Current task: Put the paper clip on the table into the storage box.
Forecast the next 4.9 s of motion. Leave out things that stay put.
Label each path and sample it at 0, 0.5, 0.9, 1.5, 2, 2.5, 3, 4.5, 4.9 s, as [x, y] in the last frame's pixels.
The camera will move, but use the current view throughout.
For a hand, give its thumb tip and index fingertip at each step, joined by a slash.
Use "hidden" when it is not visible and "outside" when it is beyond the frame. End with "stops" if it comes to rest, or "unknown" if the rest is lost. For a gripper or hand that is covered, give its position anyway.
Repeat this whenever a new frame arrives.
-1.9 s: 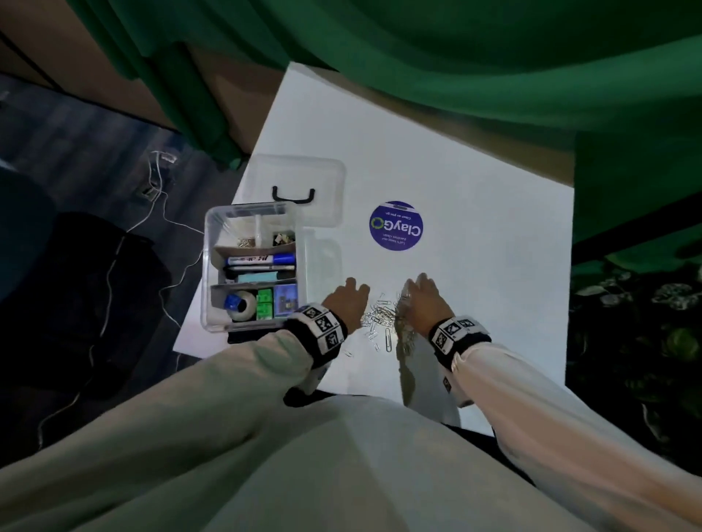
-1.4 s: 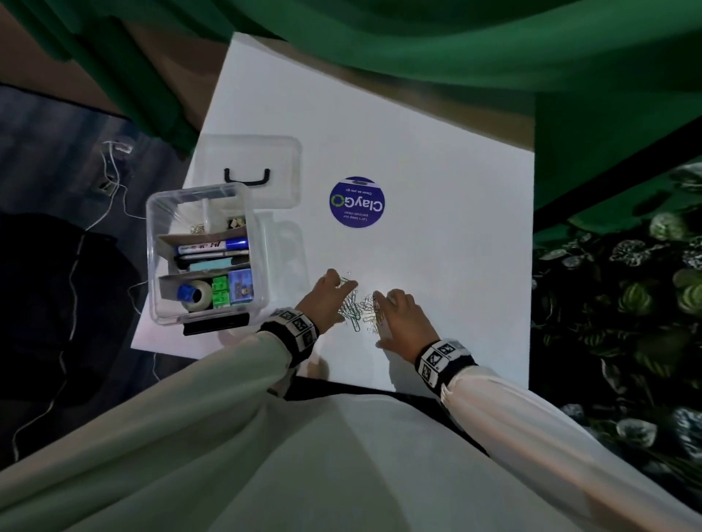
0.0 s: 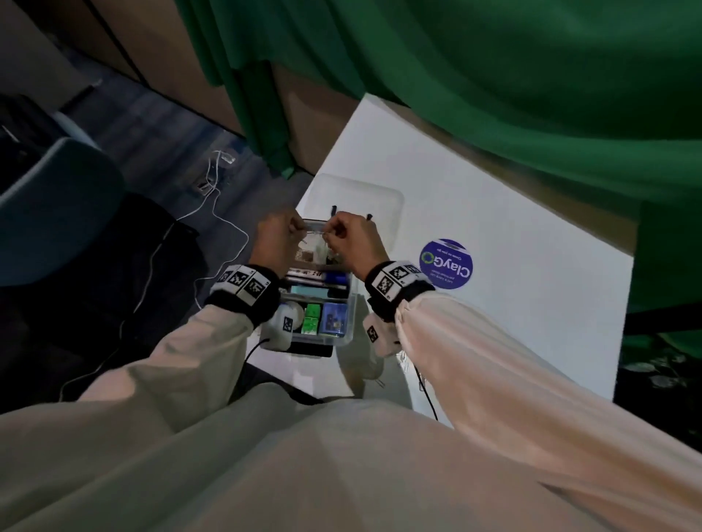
bunch of green and silver paper clips: [422, 364] [422, 364] [422, 364] [422, 364] [430, 364] [446, 354] [409, 261] hidden hidden
bunch of paper clips: hidden hidden hidden hidden [422, 364] [422, 348] [391, 275] hidden hidden
left hand: [301, 235]/[303, 233] [317, 248]/[328, 237] [408, 351]/[421, 322] [371, 385]/[387, 362] [413, 375]/[419, 361] [413, 352]/[417, 352] [389, 282]/[390, 277] [368, 343]/[372, 332] [408, 368]/[415, 347]
right hand: [329, 237]/[327, 235] [368, 253]/[359, 241] [433, 359]/[435, 342] [449, 415]/[460, 379] [438, 381]/[438, 370] [455, 364]/[452, 358] [418, 271]/[417, 265] [429, 375]/[419, 355] [436, 395]/[443, 366]

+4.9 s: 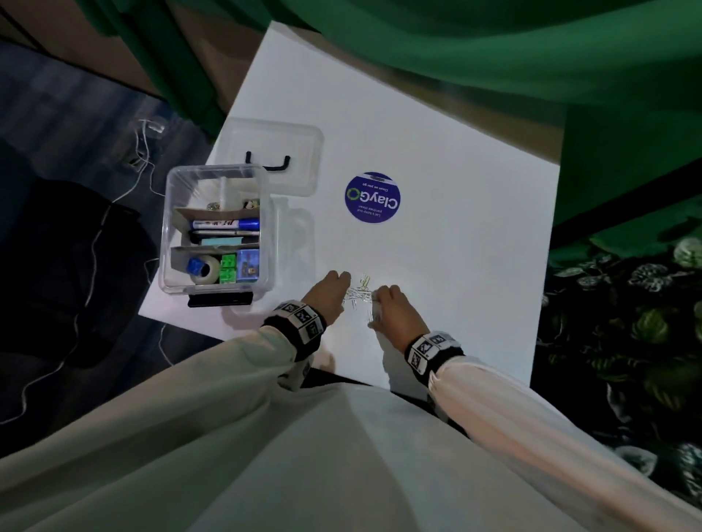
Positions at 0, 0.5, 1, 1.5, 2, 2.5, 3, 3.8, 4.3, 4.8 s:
bunch of paper clips: hidden hidden [368, 292] [378, 282] [254, 161] hidden hidden hidden hidden hidden
bunch of paper clips: hidden hidden hidden hidden hidden hidden hidden hidden [355, 290] [325, 238]
left hand: [338, 306]/[344, 285] [347, 306]/[353, 289] [334, 295]/[342, 287] [329, 285]/[338, 279] [220, 173]/[227, 163] [191, 179]/[209, 174] [311, 288]/[317, 278] [354, 323]/[350, 277] [341, 290]/[345, 293] [318, 242]/[319, 241]
right hand: [370, 328]/[376, 300] [367, 312]/[374, 286] [372, 294]/[374, 296] [386, 285]/[384, 285] [263, 166]/[258, 163] [258, 172]/[251, 167] [358, 309]/[353, 291] [371, 321]/[383, 283] [366, 300]/[365, 298] [348, 251]/[345, 252]

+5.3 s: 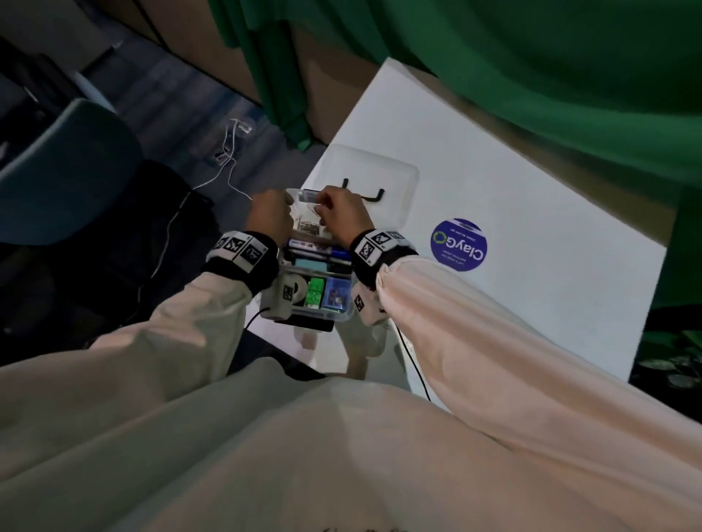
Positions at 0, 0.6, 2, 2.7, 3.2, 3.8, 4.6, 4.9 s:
bunch of paper clips: hidden [416, 346] [432, 350] [425, 346] [361, 238] hidden hidden hidden
left hand: [281, 213]/[290, 206] [393, 341]/[391, 337] [417, 348]/[418, 346] [415, 342]/[416, 343] [354, 236]/[352, 238] [314, 220]/[318, 210] [395, 334]/[397, 334] [394, 332]/[395, 340]
right hand: [317, 209]/[317, 207] [438, 340]/[447, 321] [433, 373]/[439, 347] [444, 358]/[442, 359] [386, 243]/[386, 243] [378, 228]/[371, 222] [422, 353]/[419, 352] [425, 353]/[422, 353]

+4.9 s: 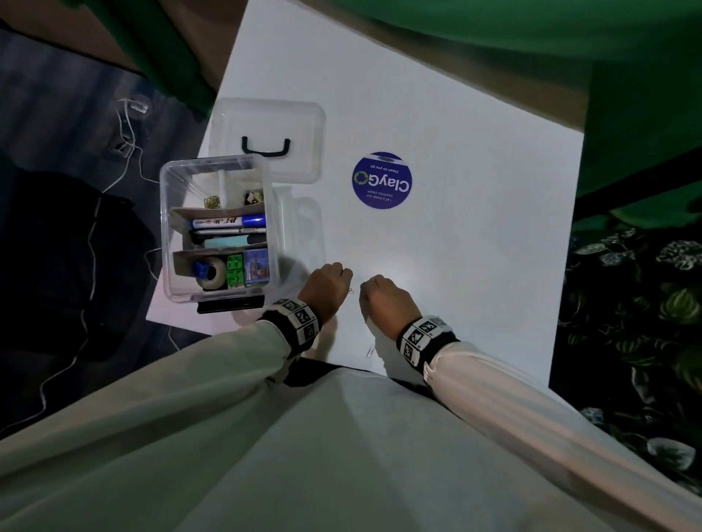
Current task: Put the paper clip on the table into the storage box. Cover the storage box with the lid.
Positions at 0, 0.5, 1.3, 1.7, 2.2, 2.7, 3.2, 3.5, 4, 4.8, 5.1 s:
clear plastic storage box with stationery: [218, 230] [218, 230] [218, 230] [218, 230] [218, 230] [218, 230] [218, 230] [218, 230] [218, 230] [232, 234] [268, 240]
left hand: [334, 288]/[337, 295] [328, 285]/[338, 285] [328, 281]/[329, 292] [329, 300]/[329, 303] [345, 302]/[354, 301] [353, 327]/[349, 315] [321, 283]/[335, 273] [312, 282]/[325, 282] [288, 228]/[301, 223] [179, 197]/[174, 186] [240, 169]/[252, 147]
right hand: [371, 300]/[368, 301] [401, 302]/[386, 310] [370, 350]/[374, 349] [386, 330]/[378, 329] [389, 307]/[382, 304] [404, 308]/[386, 301] [355, 299]/[367, 308] [355, 316]/[354, 320] [325, 250]/[328, 252] [250, 176]/[247, 151] [299, 178]/[300, 173]

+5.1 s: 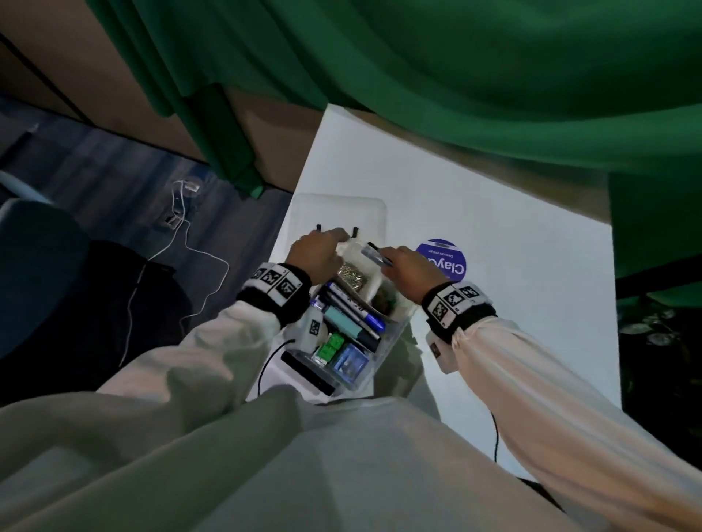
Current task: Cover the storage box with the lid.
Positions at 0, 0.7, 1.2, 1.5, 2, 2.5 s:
clear plastic storage box with stationery: [348, 318] [440, 317] stops
clear lid with black handle: [338, 223] [334, 234] [369, 211] [457, 236] [442, 309] [437, 311]
left hand: [337, 259]/[346, 239] [336, 278]/[340, 258] [378, 253]/[389, 235] [459, 290]/[484, 275] [421, 284]/[399, 267] [406, 292]/[391, 275]
right hand: [385, 266]/[382, 261] [510, 320]/[516, 324] [509, 276]/[521, 273] [526, 233]/[537, 226] [520, 323]/[523, 313] [513, 321]/[526, 296]

